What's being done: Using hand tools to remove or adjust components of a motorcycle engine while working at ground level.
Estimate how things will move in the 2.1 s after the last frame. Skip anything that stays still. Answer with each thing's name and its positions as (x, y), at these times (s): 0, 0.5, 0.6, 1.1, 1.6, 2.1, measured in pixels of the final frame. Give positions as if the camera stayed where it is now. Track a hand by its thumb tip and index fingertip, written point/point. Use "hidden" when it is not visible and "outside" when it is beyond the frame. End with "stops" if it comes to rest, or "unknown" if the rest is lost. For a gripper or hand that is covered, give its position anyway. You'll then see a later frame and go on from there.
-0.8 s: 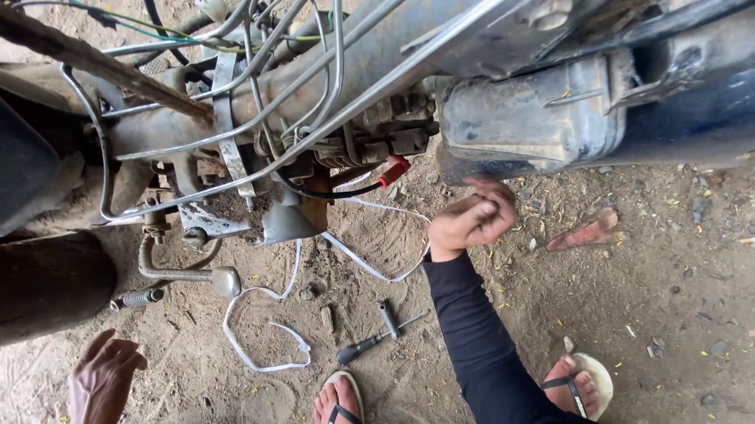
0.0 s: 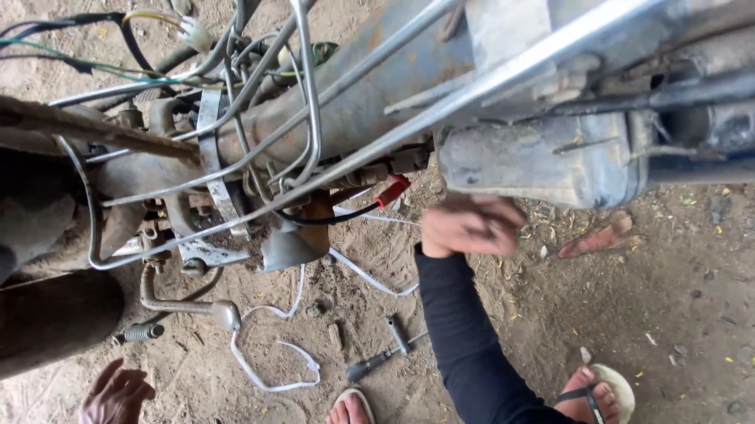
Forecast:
black-handled screwdriver with socket wrench: (389, 352) (389, 352) (389, 352) (389, 352) (380, 355) (417, 355)
left hand: (143, 405)/(151, 395) (141, 409)/(153, 396) (145, 399)/(153, 394) (159, 368)/(165, 376) (287, 379)/(279, 362) (357, 366)/(360, 344)
right hand: (496, 231)/(497, 235) (512, 251)/(517, 255) (501, 243)/(503, 247) (412, 245)/(423, 240) (381, 369)/(378, 353) (417, 364)/(411, 346)

